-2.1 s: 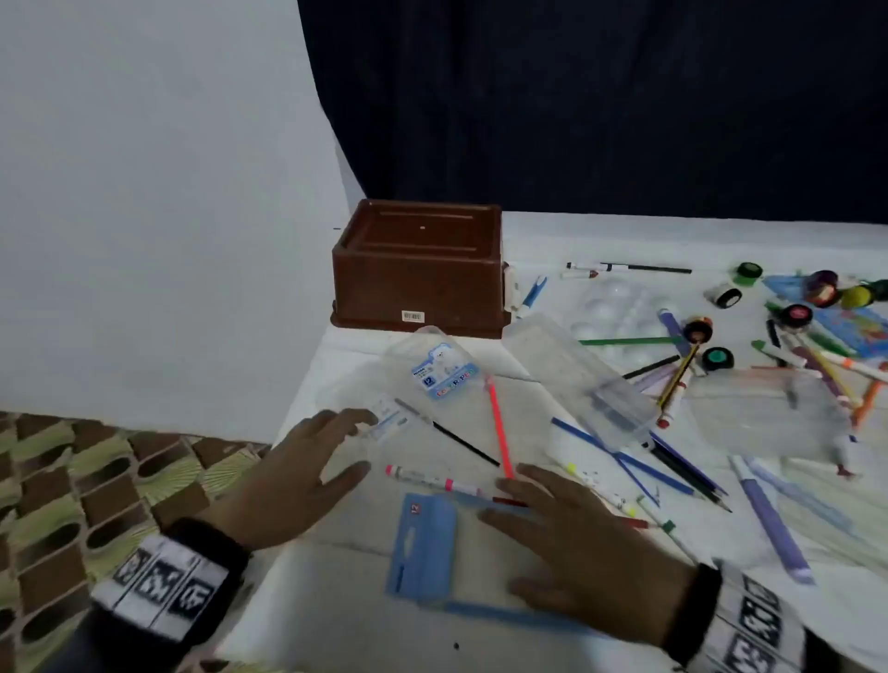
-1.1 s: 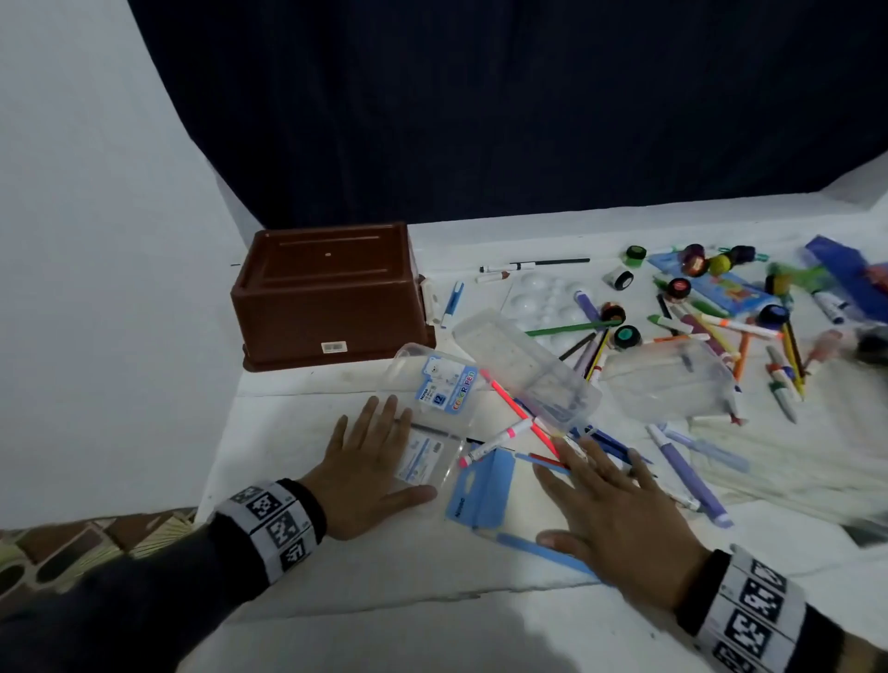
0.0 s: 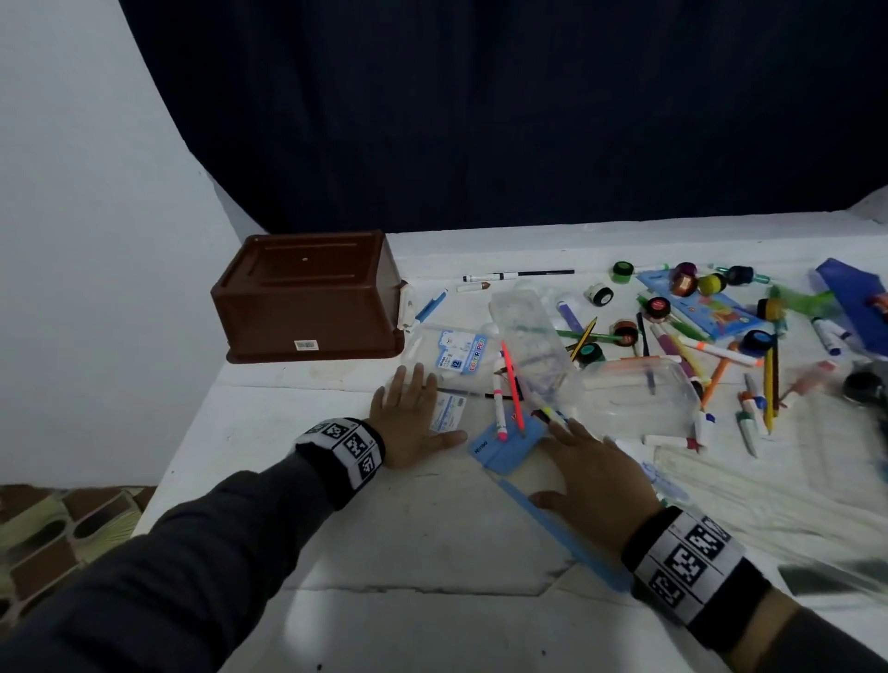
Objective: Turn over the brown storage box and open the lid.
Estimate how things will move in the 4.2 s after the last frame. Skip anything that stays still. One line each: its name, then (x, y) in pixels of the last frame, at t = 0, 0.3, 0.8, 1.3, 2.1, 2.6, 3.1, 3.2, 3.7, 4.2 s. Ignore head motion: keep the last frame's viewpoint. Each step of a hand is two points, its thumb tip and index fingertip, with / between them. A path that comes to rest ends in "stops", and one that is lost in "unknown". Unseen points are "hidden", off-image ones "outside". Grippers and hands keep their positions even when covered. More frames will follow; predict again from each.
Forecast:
brown storage box: (309, 296) (309, 296) (309, 296) (316, 298) (291, 317) (293, 354) (299, 430) (309, 447) (327, 450) (288, 436)
clear marker case with blue labels: (452, 372) (468, 370) (460, 360) (466, 363) (476, 368) stops
blue-edged flat pouch: (555, 497) (569, 503) (590, 501) stops
left hand: (463, 434)/(431, 375) (479, 432)/(447, 373) (368, 362)/(376, 318) (221, 256)/(228, 243) (161, 313)/(121, 266) (121, 374)/(124, 341) (0, 458)/(24, 413) outside/(47, 446) (37, 529)/(52, 489) (115, 581)/(146, 568)
right hand: (526, 489)/(528, 430) (550, 487)/(544, 435) (440, 387)/(441, 361) (353, 256)/(375, 259) (310, 287)/(352, 242) (325, 369)/(341, 309) (347, 411)/(380, 374) (357, 444)/(368, 412) (366, 496)/(374, 449) (485, 506)/(474, 487)

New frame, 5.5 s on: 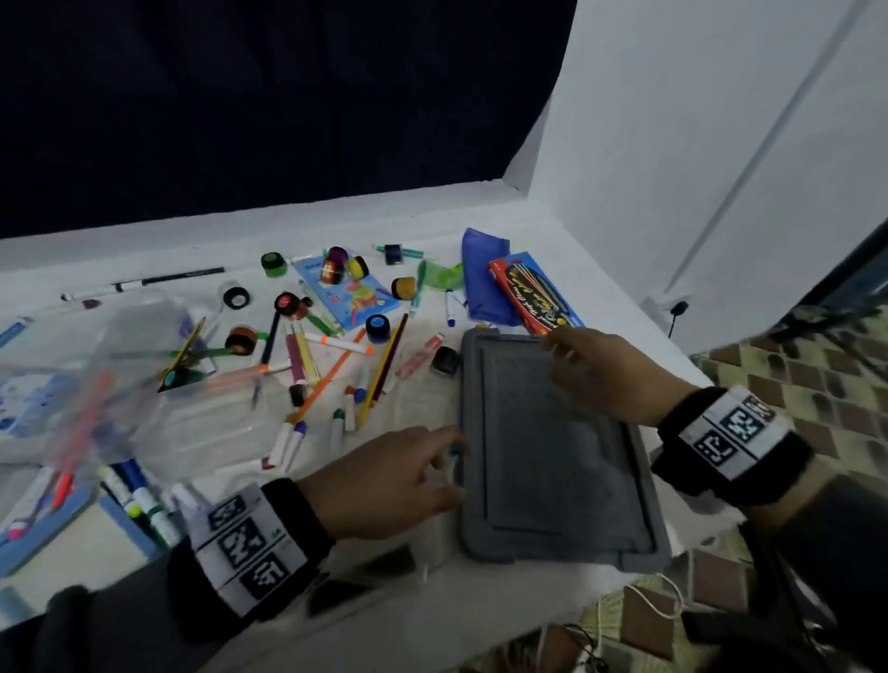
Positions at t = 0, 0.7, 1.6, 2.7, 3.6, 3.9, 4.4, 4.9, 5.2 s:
gray storage box lid: (552, 451) (547, 459) (467, 355) outside outside outside outside outside outside
left hand: (472, 487)/(475, 447) (514, 538)/(511, 467) (351, 340)/(371, 329) outside unknown
right hand: (557, 376)/(546, 352) (545, 387)/(531, 343) (546, 278)/(551, 281) (104, 343)/(72, 287) outside outside outside outside outside

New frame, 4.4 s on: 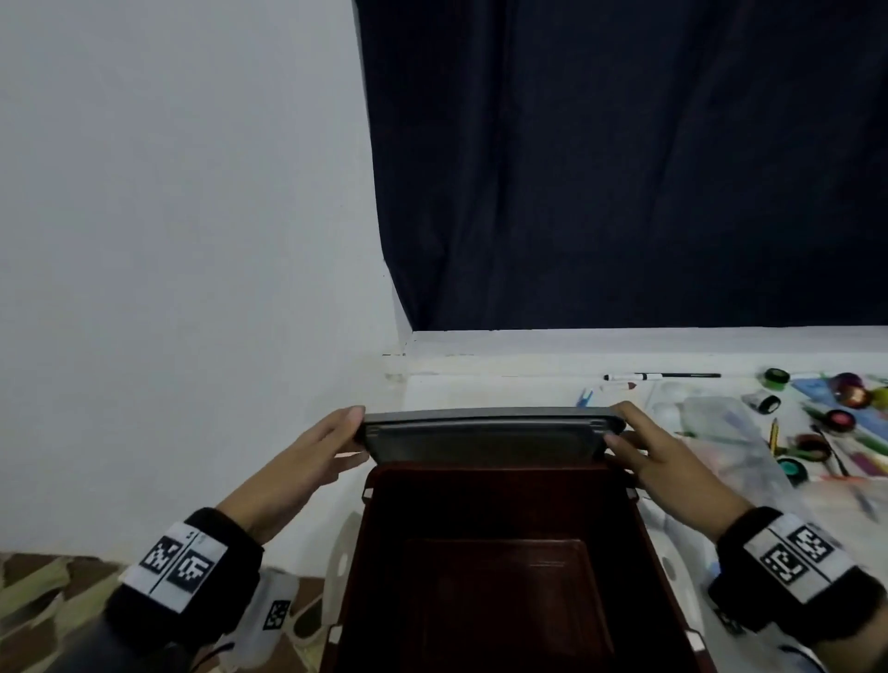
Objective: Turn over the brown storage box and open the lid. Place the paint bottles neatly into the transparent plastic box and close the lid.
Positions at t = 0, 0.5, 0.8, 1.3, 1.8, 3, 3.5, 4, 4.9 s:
gray storage box lid: (488, 434) (508, 448) (515, 450) stops
long transparent plastic box: (728, 444) (728, 444) (728, 444) (728, 444) (730, 459) (740, 400) (853, 523) outside outside
left hand: (364, 407)/(383, 414) (389, 442)/(406, 429) (444, 450)/(463, 409) (867, 532)/(814, 483) outside/(829, 495) (848, 416)/(869, 413) outside outside outside
right hand: (603, 433)/(592, 425) (634, 474)/(600, 441) (649, 463)/(635, 408) outside outside outside outside outside outside

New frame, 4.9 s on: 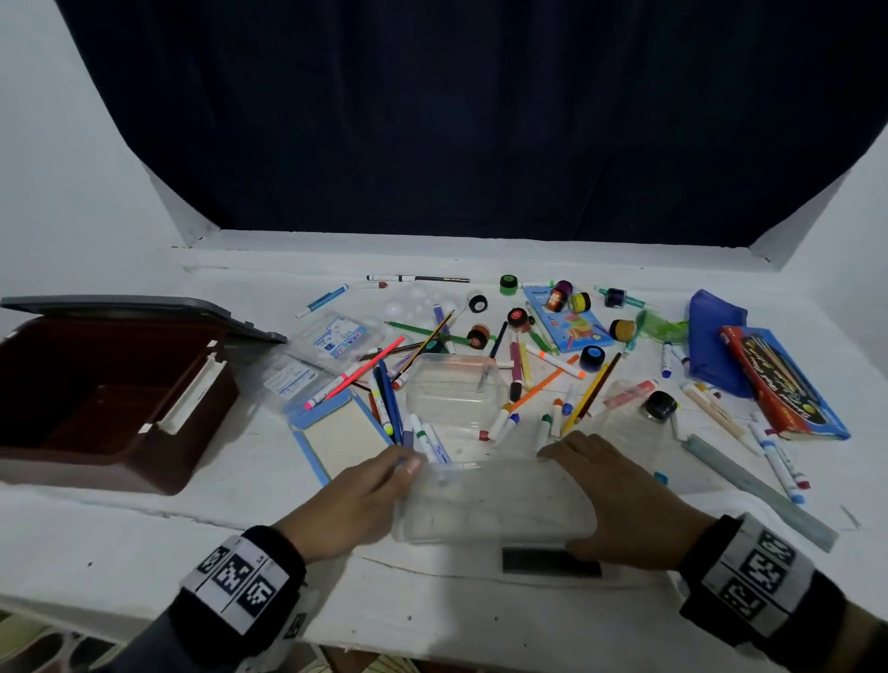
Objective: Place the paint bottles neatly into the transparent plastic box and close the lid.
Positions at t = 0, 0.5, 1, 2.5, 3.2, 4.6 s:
long transparent plastic box: (493, 500) (417, 535) (382, 548) (431, 482) (434, 483) (456, 477)
clear ribbed plastic tray: (493, 513) (417, 546) (381, 557) (431, 491) (434, 492) (462, 486)
left hand: (416, 458)/(428, 470) (339, 589)/(348, 486) (310, 606)/(329, 500) (366, 527)/(384, 445) (377, 521)/(390, 443) (470, 402)/(474, 383)
right hand: (553, 544)/(533, 451) (482, 612)/(468, 502) (432, 622)/(436, 506) (484, 517)/(483, 438) (485, 522)/(485, 437) (658, 403)/(656, 397)

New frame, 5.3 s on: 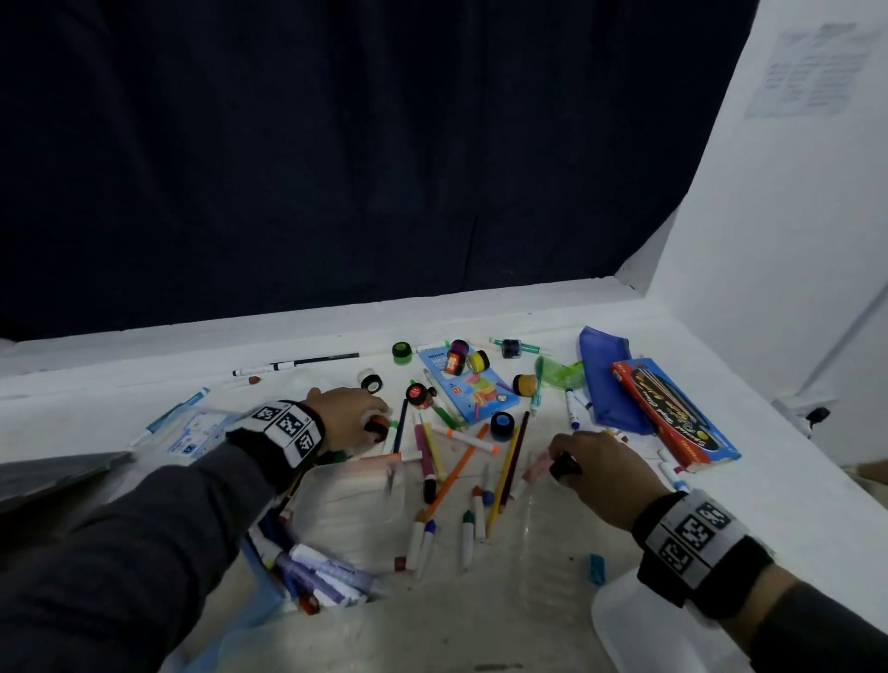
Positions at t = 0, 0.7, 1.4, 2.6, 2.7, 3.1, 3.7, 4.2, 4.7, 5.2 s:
brown paint bottle: (376, 427) (359, 389) (390, 646) (411, 656) stops
black paint bottle: (563, 468) (475, 469) (446, 639) (448, 644) (449, 645) (451, 653) stops
teal green paint bottle: hidden hidden hidden hidden hidden hidden (325, 449) (316, 430) (336, 508) (389, 622)
blue paint bottle: (501, 426) (501, 426) (501, 426) (501, 426) (501, 426) (501, 426) (499, 424) (488, 416) (419, 504) (440, 617)
left hand: (376, 431)/(390, 408) (353, 384)/(378, 380) outside/(407, 628) outside/(423, 643) outside/(413, 631) (342, 579)/(347, 561) (312, 449)/(344, 435) (320, 451)/(334, 430) (352, 531)/(340, 495) (399, 639)/(411, 581)
right hand: (559, 469)/(550, 461) (467, 479)/(466, 451) (433, 667)/(420, 625) outside/(418, 644) outside/(407, 635) (407, 555)/(401, 540) (492, 421)/(483, 405) (481, 420)/(474, 408) (413, 518)/(406, 489) (437, 635)/(418, 601)

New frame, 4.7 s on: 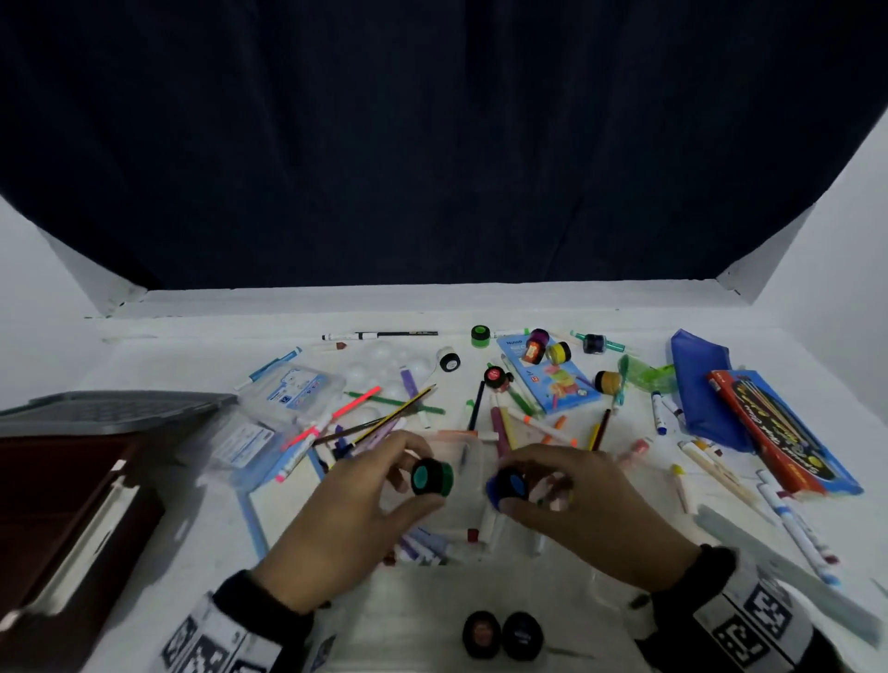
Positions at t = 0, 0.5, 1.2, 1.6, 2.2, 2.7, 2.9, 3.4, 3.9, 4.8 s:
teal green paint bottle: (431, 477) (467, 597) (477, 602) (477, 598) (480, 609) hidden hidden hidden hidden hidden
blue paint bottle: (508, 487) (517, 602) (514, 605) (514, 606) (518, 609) hidden hidden hidden hidden hidden
white paint bottle: (448, 359) (448, 359) (448, 359) (448, 359) (448, 359) (447, 366) (446, 373) (446, 373) (435, 366) (403, 627)
red paint bottle: (495, 377) (495, 377) (495, 377) (495, 377) (495, 377) (494, 382) (494, 386) (489, 380) (486, 378) (441, 637)
left hand: (442, 502)/(433, 466) (474, 615)/(488, 562) (491, 602)/(475, 559) (486, 601)/(490, 566) (477, 515)/(469, 508) (455, 370)/(456, 354) (452, 374)/(457, 351) (447, 358)/(463, 353) (440, 358)/(441, 349) (411, 667)/(417, 633)
right hand: (501, 500)/(495, 471) (513, 619)/(495, 582) (496, 598)/(515, 568) (491, 599)/(518, 565) (510, 498)/(521, 492) (500, 384)/(498, 373) (494, 382)/(485, 364) (487, 369)/(479, 362) (481, 369)/(478, 355) (435, 659)/(435, 665)

